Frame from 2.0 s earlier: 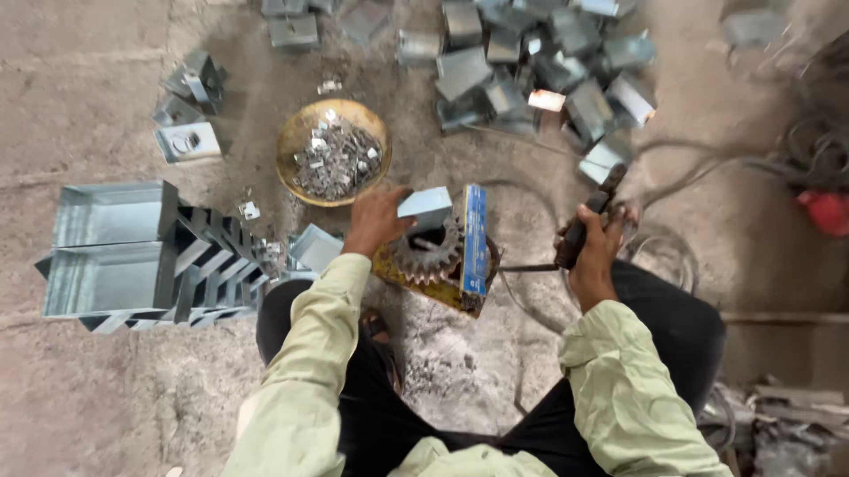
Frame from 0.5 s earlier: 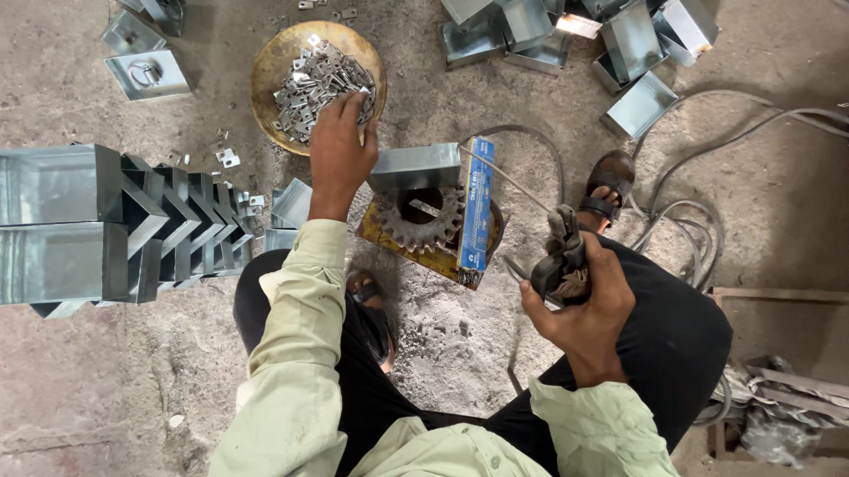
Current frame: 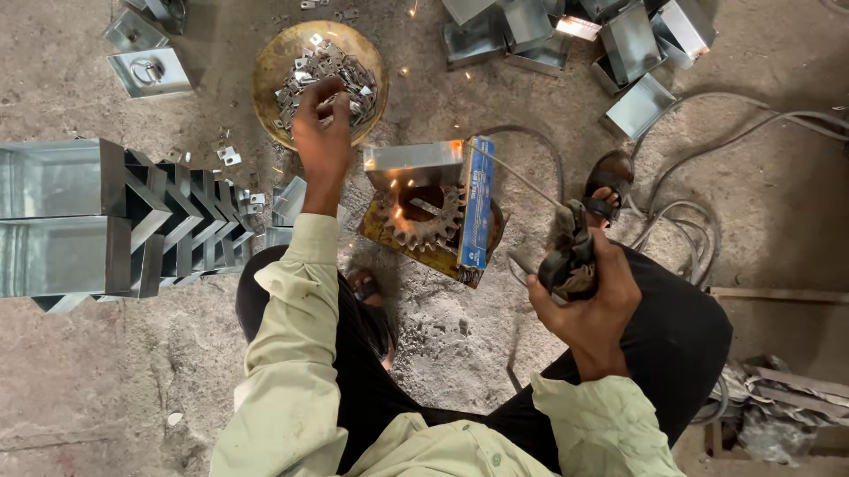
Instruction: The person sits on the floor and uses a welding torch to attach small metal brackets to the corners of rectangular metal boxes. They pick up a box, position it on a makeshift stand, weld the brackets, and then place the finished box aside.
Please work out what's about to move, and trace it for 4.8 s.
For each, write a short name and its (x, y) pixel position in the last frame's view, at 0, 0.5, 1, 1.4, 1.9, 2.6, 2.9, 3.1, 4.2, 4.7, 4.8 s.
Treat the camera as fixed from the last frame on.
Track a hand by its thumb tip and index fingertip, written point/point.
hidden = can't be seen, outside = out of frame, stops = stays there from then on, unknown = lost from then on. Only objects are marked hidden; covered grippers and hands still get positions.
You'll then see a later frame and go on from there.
black welding electrode holder with rod: (570, 256) (567, 258) (567, 257) (567, 252) (585, 244) (589, 247) (554, 252) (555, 255) (549, 249) stops
rectangular galvanized metal box: (413, 164) (413, 164) (413, 164) (413, 164) (422, 155) (407, 127) (405, 140) stops
left hand: (345, 97)/(336, 81) (346, 96)/(342, 82) (350, 95)/(345, 79) (351, 91)/(346, 78) (424, 173)/(406, 126) (400, 132)/(397, 123) (403, 142)/(407, 146) stops
right hand: (535, 272)/(583, 228) (532, 272)/(575, 230) (531, 273)/(577, 232) (530, 272)/(576, 233) (546, 262)/(600, 221) (550, 261)/(604, 222) (524, 269)/(572, 227) (522, 273)/(569, 227) (519, 268)/(565, 225) stops

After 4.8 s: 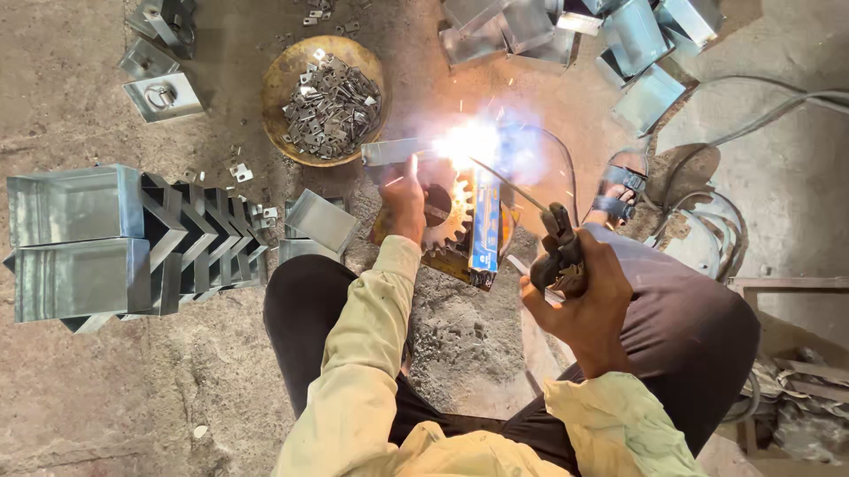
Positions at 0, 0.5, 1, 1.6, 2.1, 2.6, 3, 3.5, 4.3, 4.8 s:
black welding electrode holder with rod: (560, 254) (584, 250) (596, 255) (575, 260) (573, 257) (568, 251) (567, 252) (597, 250) (568, 266) (564, 266)
rectangular galvanized metal box: (406, 158) (408, 172) (418, 170) (427, 182) (427, 182) (427, 182) (427, 182) (427, 182) (403, 163) (404, 161)
left hand: (413, 156)/(412, 163) (407, 151)/(415, 156) (420, 168)/(429, 150) (408, 152)/(411, 133) (368, 126)/(367, 115) (367, 120)/(366, 110) (369, 123)/(366, 117) (410, 150)/(396, 127) (403, 159)/(396, 162) (399, 160)/(406, 171)
right hand: (527, 274)/(571, 230) (548, 270)/(598, 224) (558, 271)/(608, 229) (543, 278)/(590, 233) (540, 276)/(582, 235) (535, 272)/(579, 227) (533, 273)/(577, 230) (556, 266)/(610, 225) (537, 287)/(583, 240) (533, 287)/(577, 238)

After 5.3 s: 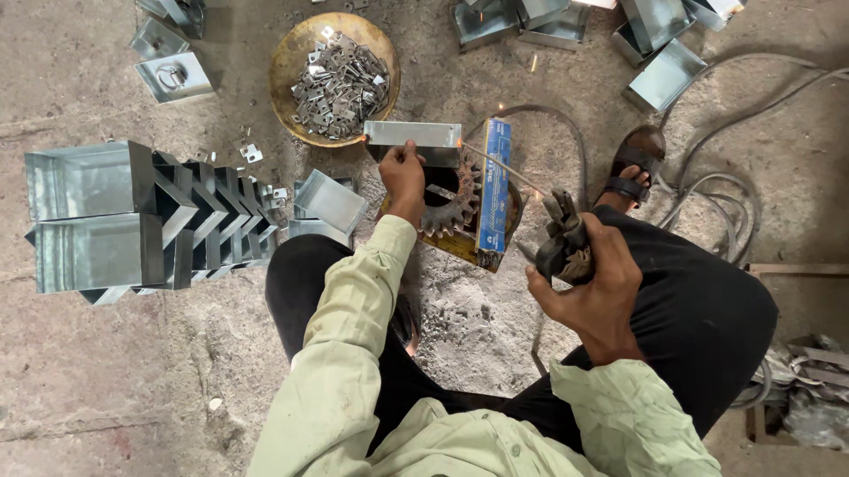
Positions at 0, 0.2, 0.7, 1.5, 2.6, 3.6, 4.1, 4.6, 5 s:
black welding electrode holder with rod: (565, 241) (564, 237) (585, 237) (632, 226) (583, 198) (619, 232) (573, 231) (568, 225) (566, 229)
rectangular galvanized metal box: (330, 201) (330, 201) (330, 201) (330, 201) (330, 201) (416, 169) (427, 158) (419, 154) (419, 154)
left hand: (408, 140)/(414, 152) (409, 141)/(416, 152) (409, 143)/(417, 159) (402, 105)/(403, 116) (361, 232)/(360, 231) (480, 160)/(464, 130) (409, 162)/(400, 123) (361, 98)/(351, 78) (361, 98)/(352, 82)
right hand: (536, 263)/(576, 214) (534, 263)/(577, 214) (546, 256)/(593, 214) (597, 243)/(656, 208) (549, 220)/(596, 175) (576, 250)/(633, 208) (540, 252)/(588, 203) (536, 249)/(580, 203) (534, 248)/(580, 200)

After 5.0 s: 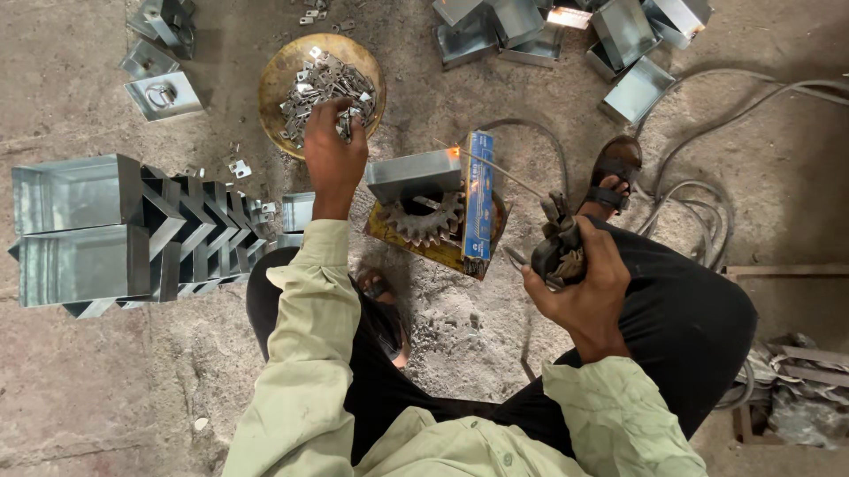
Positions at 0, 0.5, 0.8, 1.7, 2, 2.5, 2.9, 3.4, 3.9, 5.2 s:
black welding electrode holder with rod: (560, 245) (561, 242) (571, 244) (578, 243) (568, 249) (545, 242) (545, 243) (544, 243) (544, 239) (569, 240)
rectangular galvanized metal box: (414, 175) (414, 175) (414, 175) (416, 137) (402, 150) (402, 151) (401, 153) (401, 153) (399, 152) (407, 173)
left hand: (356, 118)/(347, 103) (357, 119)/(350, 101) (341, 119)/(321, 91) (411, 135)/(407, 131) (404, 149)/(405, 152) (404, 153)/(409, 157) (402, 153)/(408, 160) (403, 152)/(410, 159) (406, 153)/(411, 161) (419, 162)/(430, 148)
right hand: (529, 263)/(573, 217) (530, 263)/(573, 221) (537, 262)/(577, 225) (544, 263)/(587, 221) (537, 269)/(579, 224) (517, 260)/(552, 213) (516, 261)/(552, 219) (516, 262)/(550, 217) (516, 260)/(556, 215) (535, 259)/(578, 215)

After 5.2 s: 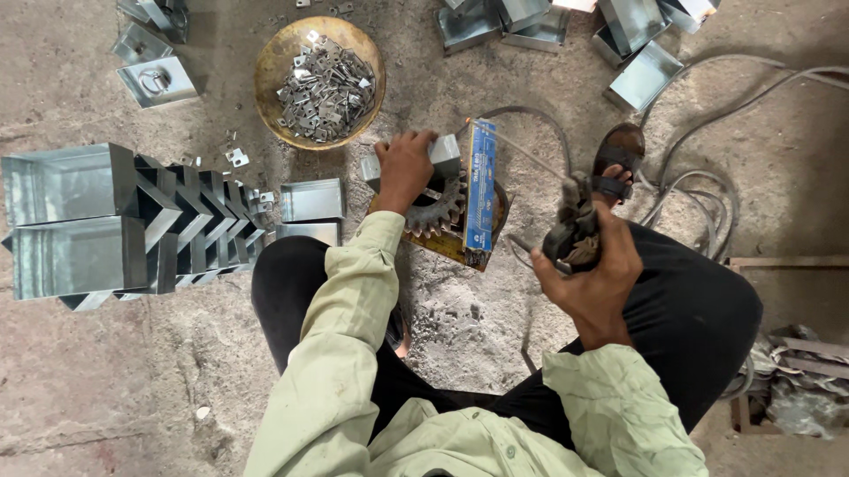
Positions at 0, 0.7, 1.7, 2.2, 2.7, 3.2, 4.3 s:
black welding electrode holder with rod: (574, 228) (554, 226) (553, 232) (553, 232) (572, 226) (582, 221) (548, 230)
rectangular galvanized metal box: (411, 160) (409, 162) (409, 162) (409, 162) (409, 162) (434, 149) (408, 136)
left hand: (423, 150)/(434, 136) (300, 87)/(298, 66) (262, 90)/(255, 74) (261, 85)/(264, 74) (368, 111)/(350, 86) (432, 168)/(425, 142) (405, 137)/(414, 141)
right hand: (539, 247)/(585, 202) (523, 248)/(552, 214) (523, 251)/(564, 204) (523, 251)/(561, 210) (536, 243)/(585, 198) (545, 238)/(594, 195) (520, 249)/(558, 202)

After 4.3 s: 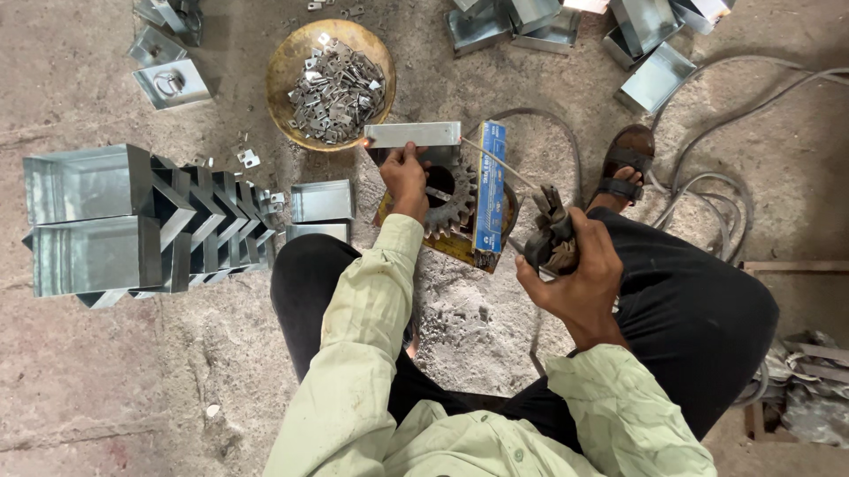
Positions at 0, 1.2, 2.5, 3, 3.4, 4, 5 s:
black welding electrode holder with rod: (553, 236) (553, 240) (592, 223) (611, 222) (584, 208) (585, 200) (595, 190)
rectangular galvanized metal box: (413, 142) (413, 149) (399, 162) outside stops
rectangular galvanized metal box: (321, 200) (321, 200) (321, 200) (321, 200) (321, 200) (321, 200) (347, 220)
rectangular galvanized metal box: (317, 231) (317, 231) (317, 231) (317, 231) (317, 231) (322, 209) (378, 205)
left hand: (410, 142)/(419, 147) (411, 147)/(420, 151) (395, 144)/(403, 151) (326, 62)/(329, 53) (370, 262)/(358, 262) (343, 249)/(331, 211) (386, 217)/(347, 220)
right hand: (525, 255)/(564, 209) (524, 257)/(563, 210) (555, 244)/(605, 198) (577, 241)/(631, 203) (550, 228)/(593, 185) (553, 220)/(591, 172) (563, 207)/(609, 166)

